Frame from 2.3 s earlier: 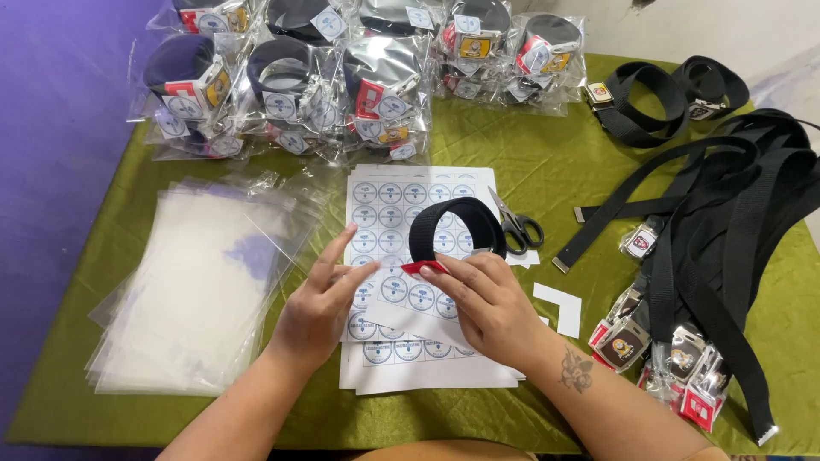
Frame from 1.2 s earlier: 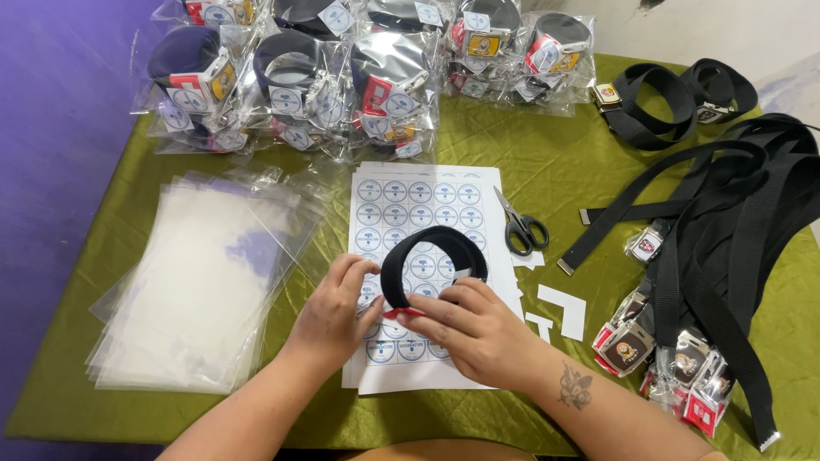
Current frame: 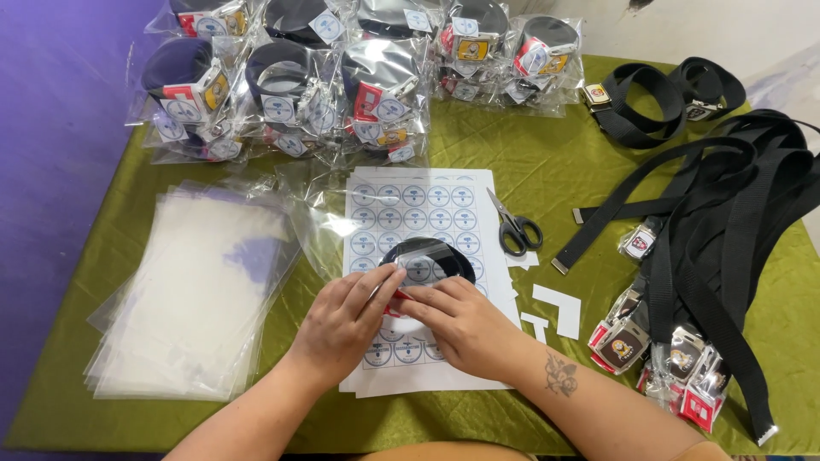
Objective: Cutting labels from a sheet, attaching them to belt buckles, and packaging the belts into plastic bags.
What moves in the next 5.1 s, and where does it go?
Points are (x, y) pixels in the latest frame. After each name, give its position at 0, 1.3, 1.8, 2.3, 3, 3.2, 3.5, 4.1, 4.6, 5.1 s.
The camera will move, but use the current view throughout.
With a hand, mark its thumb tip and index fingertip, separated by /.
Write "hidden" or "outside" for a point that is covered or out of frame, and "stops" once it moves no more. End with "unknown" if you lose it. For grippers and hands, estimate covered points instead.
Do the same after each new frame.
coiled black belt with red-tagged buckle: (428, 271) (423, 270) (424, 267) (428, 265) (428, 265) (422, 264) (419, 265) (418, 268) (415, 267) (406, 259)
clear plastic bag: (356, 230) (337, 254) (342, 245) (328, 235) (332, 222) (332, 216) (331, 221) (327, 225) (339, 228) (323, 222)
left hand: (379, 303)/(400, 275) (391, 307)/(390, 279) (347, 291)/(303, 247) (356, 278)/(348, 233) (402, 279)/(408, 265) (397, 284)/(389, 240) (390, 278)/(383, 239) (386, 274)/(389, 242) (386, 269)/(403, 259) (397, 281)/(397, 250)
right hand: (430, 322)/(398, 305) (411, 312)/(396, 278) (413, 308)/(397, 281) (421, 311)/(408, 287) (421, 313)/(410, 279) (421, 314)/(407, 285) (415, 315)/(401, 289) (413, 315)/(404, 286) (407, 320)/(422, 262) (411, 305)/(406, 284)

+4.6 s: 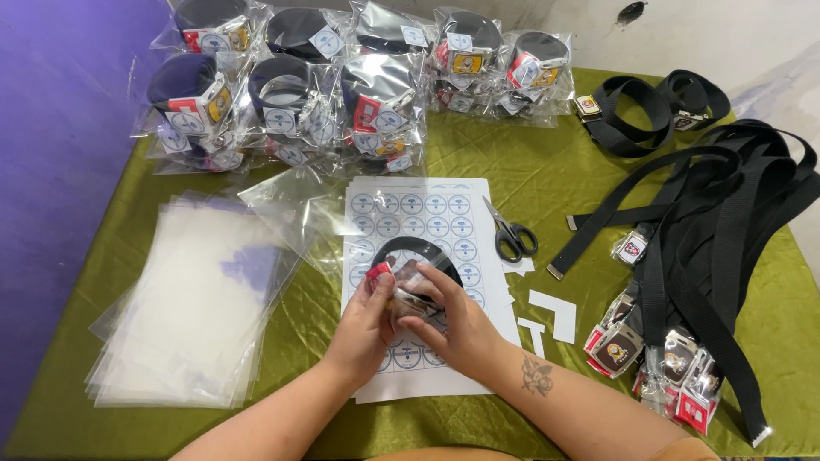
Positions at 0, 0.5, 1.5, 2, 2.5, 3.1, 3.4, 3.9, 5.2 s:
coiled black belt with red-tagged buckle: (415, 274) (407, 266) (380, 309) (382, 325) (376, 302) (383, 307) (400, 266) (409, 264) (393, 259)
clear plastic bag: (341, 237) (326, 231) (352, 306) (360, 323) (354, 310) (361, 309) (364, 237) (367, 247) (345, 226)
left hand: (387, 276)/(403, 267) (398, 288)/(398, 258) (397, 258)/(395, 249) (421, 291)/(428, 295) (405, 247)/(405, 271) (445, 278)/(445, 295) (426, 284)/(413, 252) (424, 331)/(390, 325) (376, 264)/(353, 238)
right hand: (408, 326)/(422, 269) (412, 311)/(407, 291) (399, 348)/(376, 336) (392, 367)/(373, 359) (400, 343)/(381, 333) (405, 341)/(381, 329) (415, 313)/(408, 300) (408, 305)/(403, 290) (409, 301)/(414, 280)

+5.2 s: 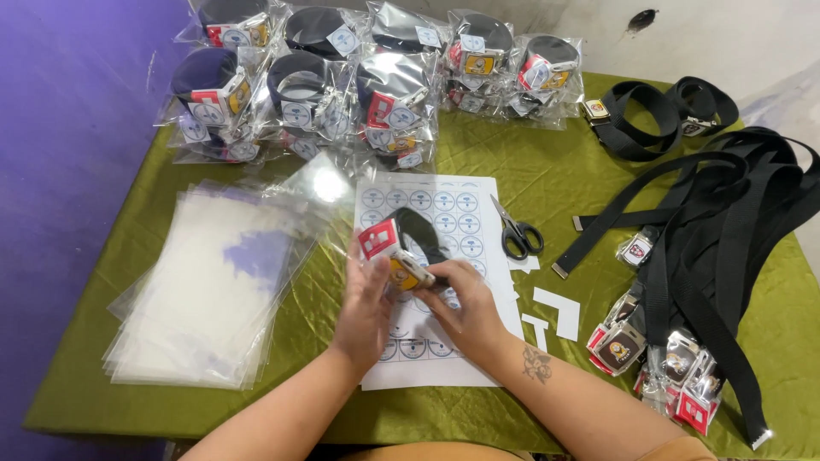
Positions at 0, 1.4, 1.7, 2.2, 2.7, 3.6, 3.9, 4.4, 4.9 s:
coiled black belt with red-tagged buckle: (404, 250) (373, 301) (383, 303) (376, 290) (367, 285) (363, 263) (362, 270) (374, 267) (376, 263)
clear plastic bag: (359, 215) (379, 305) (381, 310) (383, 293) (385, 290) (390, 268) (391, 272) (404, 267) (416, 277)
left hand: (389, 250)/(365, 228) (401, 252)/(388, 262) (413, 264)/(415, 269) (412, 247)/(416, 244) (435, 249)/(440, 249) (318, 249)/(314, 223) (326, 270)/(321, 238) (393, 303)/(399, 296) (420, 317)/(426, 321)
right hand: (418, 292)/(423, 271) (415, 335)/(393, 320) (413, 340)/(395, 331) (418, 297)/(417, 260) (417, 296)/(420, 266) (420, 301)/(404, 280) (416, 291)/(408, 271) stops

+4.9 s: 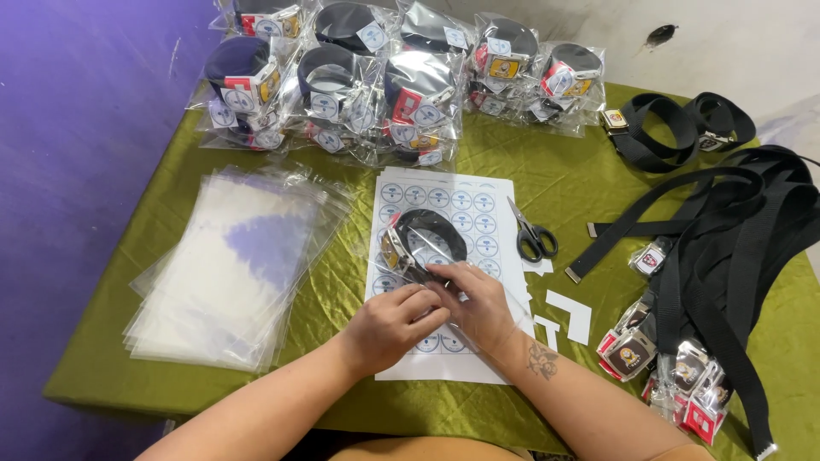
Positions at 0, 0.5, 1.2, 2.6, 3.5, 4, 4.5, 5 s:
coiled black belt with red-tagged buckle: (424, 245) (413, 243) (431, 203) stops
clear plastic bag: (441, 269) (435, 261) (462, 236) (474, 182) stops
strip of four round blue labels: (439, 309) (439, 309) (439, 309) (438, 288) (377, 242) (375, 236) (364, 230) (365, 231)
black-handled scissors: (529, 234) (529, 234) hidden (560, 248) (501, 240) (454, 309) (428, 319) (428, 308)
left hand: (440, 309)/(445, 314) (431, 301)/(436, 286) (364, 246)/(362, 226) (396, 287)/(397, 267) (415, 267)/(427, 290) (405, 265)/(416, 289) (396, 270)/(405, 276) (396, 266)/(411, 287)
right hand: (432, 285)/(428, 267) (432, 278)/(423, 258) (544, 219)/(502, 209) (573, 261)/(573, 251) (457, 252)/(475, 241) (439, 323)/(439, 318) (419, 331)/(408, 339) (422, 329)/(408, 315)

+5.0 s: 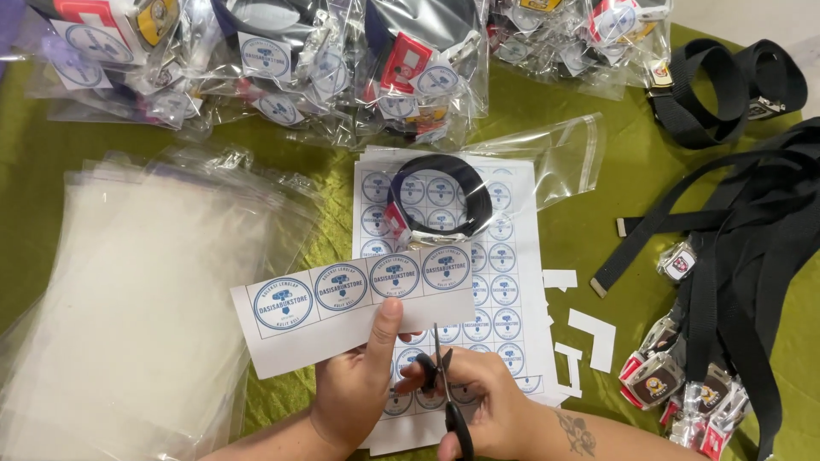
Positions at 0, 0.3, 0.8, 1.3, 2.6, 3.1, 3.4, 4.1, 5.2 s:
strip of four round blue labels: (355, 307) (341, 306) (342, 312) (349, 315) (368, 326) (367, 329) (367, 329) (359, 328) (369, 334)
black-handled scissors: (443, 382) (434, 392) (438, 390) (442, 387) (446, 373) (446, 373) (444, 371) (440, 363) (443, 360)
left hand: (393, 313)/(410, 328) (372, 298)/(397, 350) (397, 314)/(406, 347) (406, 323)/(404, 298) (421, 328)/(427, 310) (420, 328)/(432, 318) (419, 327)/(433, 317) (414, 321)/(434, 327) (421, 325)/(426, 379)
right hand: (448, 447)/(411, 375) (444, 460)/(403, 390) outside/(408, 389) (456, 460)/(409, 377) (453, 430)/(417, 375) (452, 431)/(417, 377) (450, 428)/(414, 372) (435, 411)/(423, 386) (439, 404)/(435, 394)

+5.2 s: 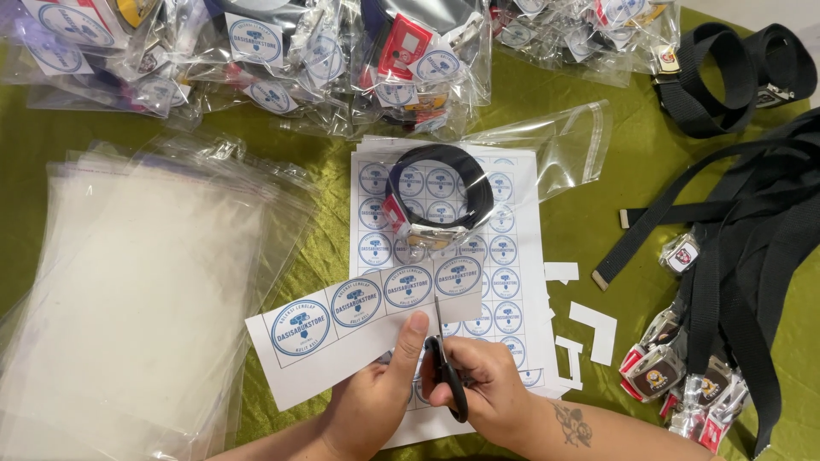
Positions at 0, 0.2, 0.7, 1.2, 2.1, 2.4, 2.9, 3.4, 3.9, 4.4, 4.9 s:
strip of four round blue labels: (366, 327) (368, 327) (369, 325) (378, 335) (382, 334) (383, 333) (386, 335) stops
black-handled scissors: (442, 353) (444, 353) (445, 351) (447, 351) (452, 349) stops
left hand: (419, 318)/(425, 372) (421, 320)/(433, 307) (422, 323)/(430, 301) (428, 329)/(441, 348) (434, 335)/(447, 349) (433, 335)/(442, 359) (438, 339)/(443, 313) (439, 338)/(443, 312) (442, 340)/(442, 311) (440, 340)/(445, 321) (443, 342)/(443, 313)
right hand: (437, 398)/(433, 387) (438, 398)/(433, 385) (440, 389)/(433, 384) (443, 392)/(437, 384) (444, 390)/(444, 381) (444, 387)/(440, 379) (446, 385)/(439, 378) (446, 383)/(439, 378) (450, 384)/(441, 378) (447, 377)/(455, 377) (448, 378)/(464, 376)

